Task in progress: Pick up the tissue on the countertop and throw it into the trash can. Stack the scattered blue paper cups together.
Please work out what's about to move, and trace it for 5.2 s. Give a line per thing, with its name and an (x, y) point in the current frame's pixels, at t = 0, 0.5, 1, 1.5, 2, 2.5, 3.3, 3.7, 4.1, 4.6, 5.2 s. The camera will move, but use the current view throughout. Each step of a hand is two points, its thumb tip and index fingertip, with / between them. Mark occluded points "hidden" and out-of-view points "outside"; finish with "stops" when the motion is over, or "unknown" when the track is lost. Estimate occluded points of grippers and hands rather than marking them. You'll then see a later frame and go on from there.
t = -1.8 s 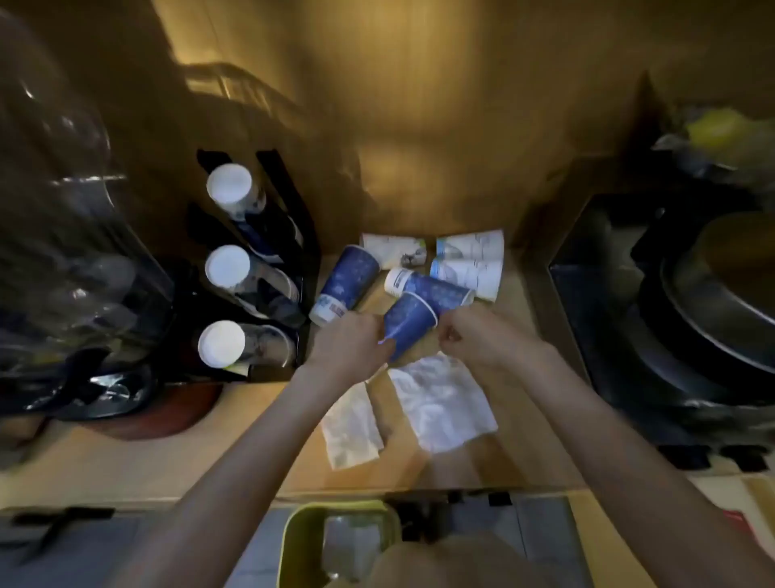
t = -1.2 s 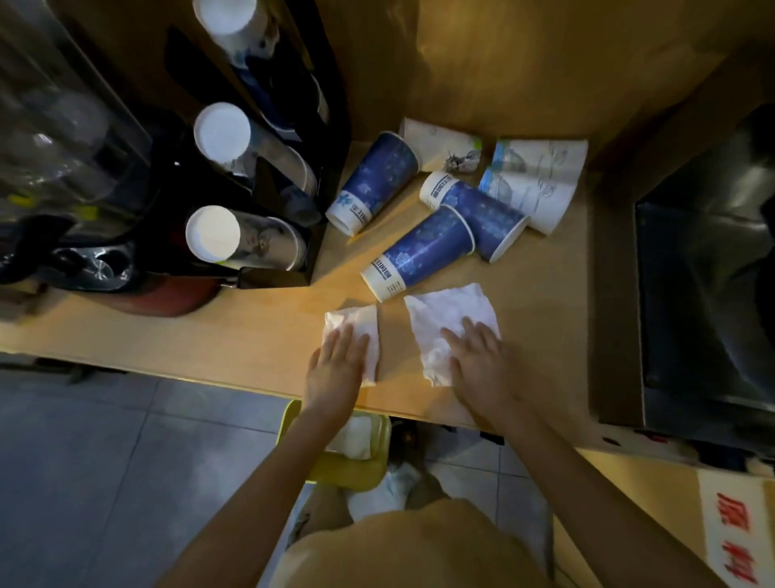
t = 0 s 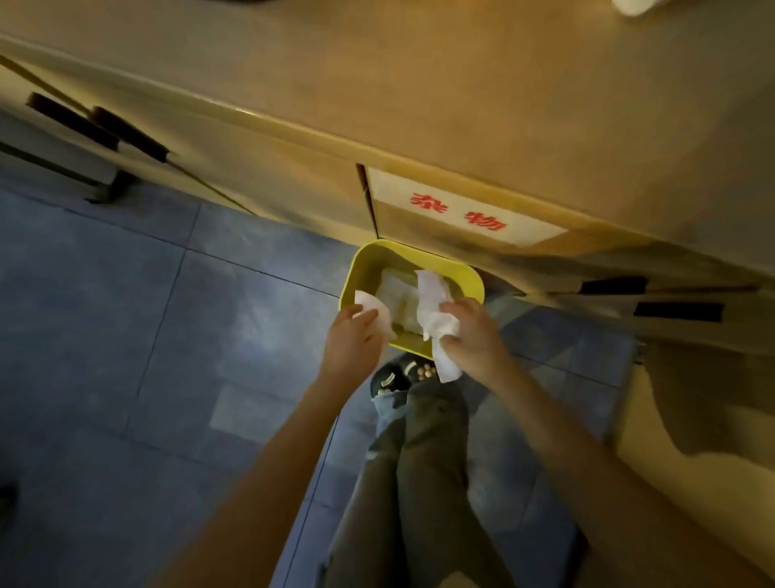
small white tissue: (374, 313) (396, 305) (404, 296) stops
large white tissue: (438, 320) (419, 309) (422, 304) (443, 304) stops
blue paper cup: (637, 5) (637, 5) (637, 5) (637, 5) (637, 5) outside outside outside outside outside outside
left hand: (372, 327)/(371, 306) (389, 314)/(390, 303) (397, 310)/(393, 307) (448, 228)/(438, 239) outside outside outside outside outside outside outside
right hand: (444, 329)/(439, 304) (430, 308)/(430, 307) (432, 308)/(429, 305) (467, 236)/(473, 248) outside outside outside unknown

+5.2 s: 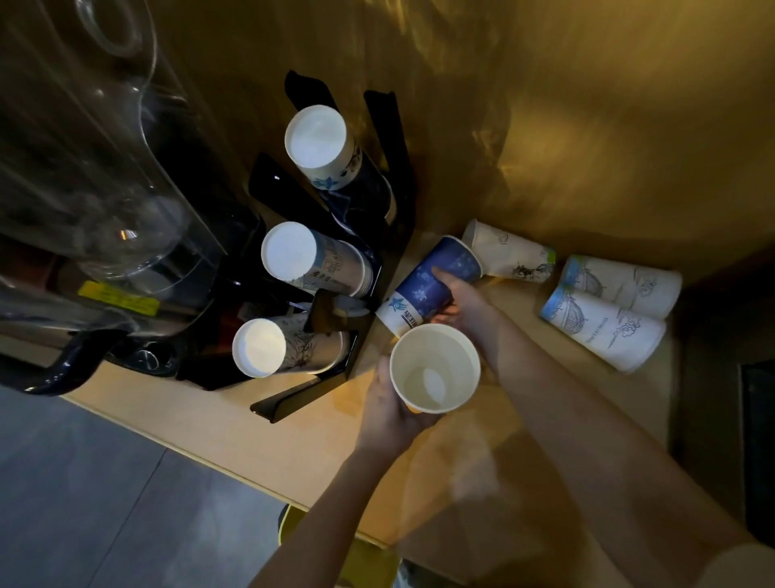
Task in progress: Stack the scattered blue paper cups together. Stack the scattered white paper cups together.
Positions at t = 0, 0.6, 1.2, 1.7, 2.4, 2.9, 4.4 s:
blue paper cup: (431, 379) (431, 371) (428, 370) (415, 358) (415, 359) (420, 343) (420, 343)
blue paper cup: (435, 369) (433, 363) (432, 360) (418, 348) (418, 350) (419, 340) (419, 340)
blue paper cup: (430, 284) (487, 239) (435, 353) (420, 338) stops
white printed paper cup: (604, 329) (604, 329) (604, 329) (604, 329) (604, 329) (604, 329) (576, 331)
left hand: (448, 409)/(409, 356) (440, 412)/(403, 347) (447, 410)/(405, 350) (432, 392)/(389, 329) (431, 400)/(383, 318) (521, 379)/(497, 324) (577, 361)/(597, 313)
right hand: (426, 263)/(431, 295) (494, 247)/(503, 215) (422, 415)/(475, 312) (410, 389)/(450, 310) (392, 400)/(445, 312) (556, 387)/(581, 345) (659, 270)/(661, 296)

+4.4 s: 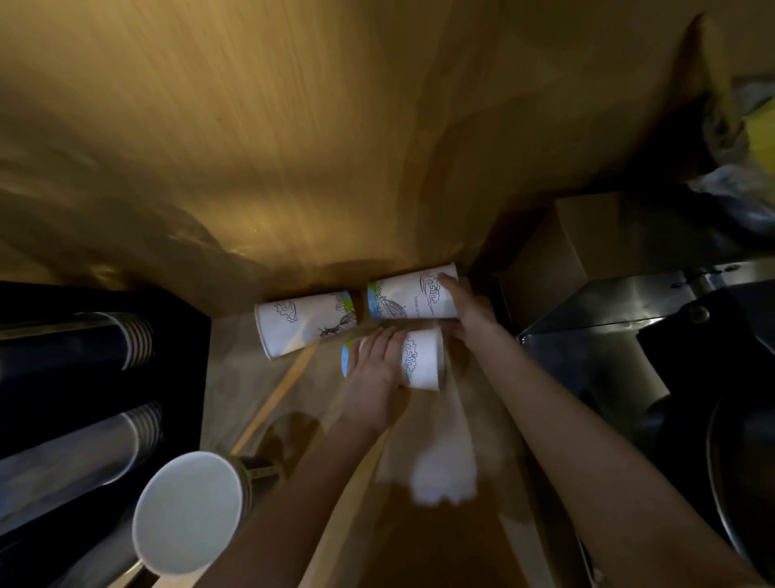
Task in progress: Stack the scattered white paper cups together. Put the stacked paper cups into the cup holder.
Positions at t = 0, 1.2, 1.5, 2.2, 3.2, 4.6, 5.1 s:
white printed paper cup: (395, 359) (341, 401) (343, 401) (342, 398) (343, 405) (346, 432) hidden
white printed paper cup: (414, 295) (342, 386) (345, 389) (346, 387) (345, 393) (339, 407) outside
white printed paper cup: (305, 323) (305, 323) (305, 323) (300, 318) (291, 314) (330, 384) hidden
left hand: (405, 390)/(402, 336) (376, 424)/(327, 367) (378, 426)/(327, 371) (374, 420)/(329, 372) (379, 428)/(328, 374) (385, 426)/(314, 364) unknown
right hand: (433, 274)/(448, 294) (343, 437)/(367, 342) (346, 372)/(370, 359) (324, 340)/(313, 293) (314, 390)/(328, 315) (371, 328)/(354, 341) outside

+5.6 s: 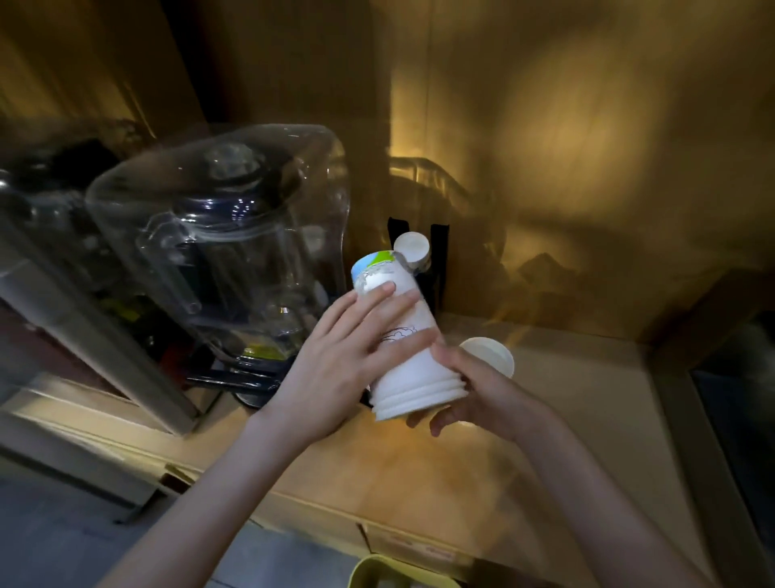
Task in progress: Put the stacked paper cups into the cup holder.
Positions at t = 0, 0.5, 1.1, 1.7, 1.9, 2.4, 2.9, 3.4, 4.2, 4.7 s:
blue paper cup: (483, 371) (483, 371) (483, 371) (483, 371) (483, 371) (483, 371) (483, 380) (501, 320) (433, 184) (417, 226)
blue paper cup: (486, 365) (486, 365) (486, 365) (486, 365) (486, 365) (486, 365) (485, 370) (504, 315) (436, 194) (421, 230)
blue paper cup: (487, 359) (487, 359) (487, 359) (487, 359) (487, 359) (487, 359) (485, 363) (506, 312) (436, 203) (423, 235)
white printed paper cup: (406, 330) (363, 351) (379, 363) (384, 375) (385, 371) (392, 368) stops
white printed paper cup: (411, 343) (365, 359) (381, 369) (387, 380) (388, 375) (397, 369) stops
white printed paper cup: (414, 356) (365, 367) (382, 374) (389, 384) (392, 380) (403, 369) stops
left hand: (394, 354)/(428, 323) (381, 371)/(357, 288) (388, 378)/(372, 322) (390, 392)/(373, 347) (389, 389)/(374, 344) (484, 384)/(470, 333) (498, 398)/(467, 331) (494, 331)/(505, 259) (451, 198)/(414, 142) (438, 204)/(407, 167)
right hand: (422, 354)/(396, 380) (367, 404)/(389, 337) (382, 388)/(393, 341) (403, 370)/(404, 368) (409, 370)/(406, 366) (499, 364)/(516, 332) (500, 370)/(504, 360) (518, 283)/(482, 332) (424, 232)/(443, 177) (412, 264)/(422, 221)

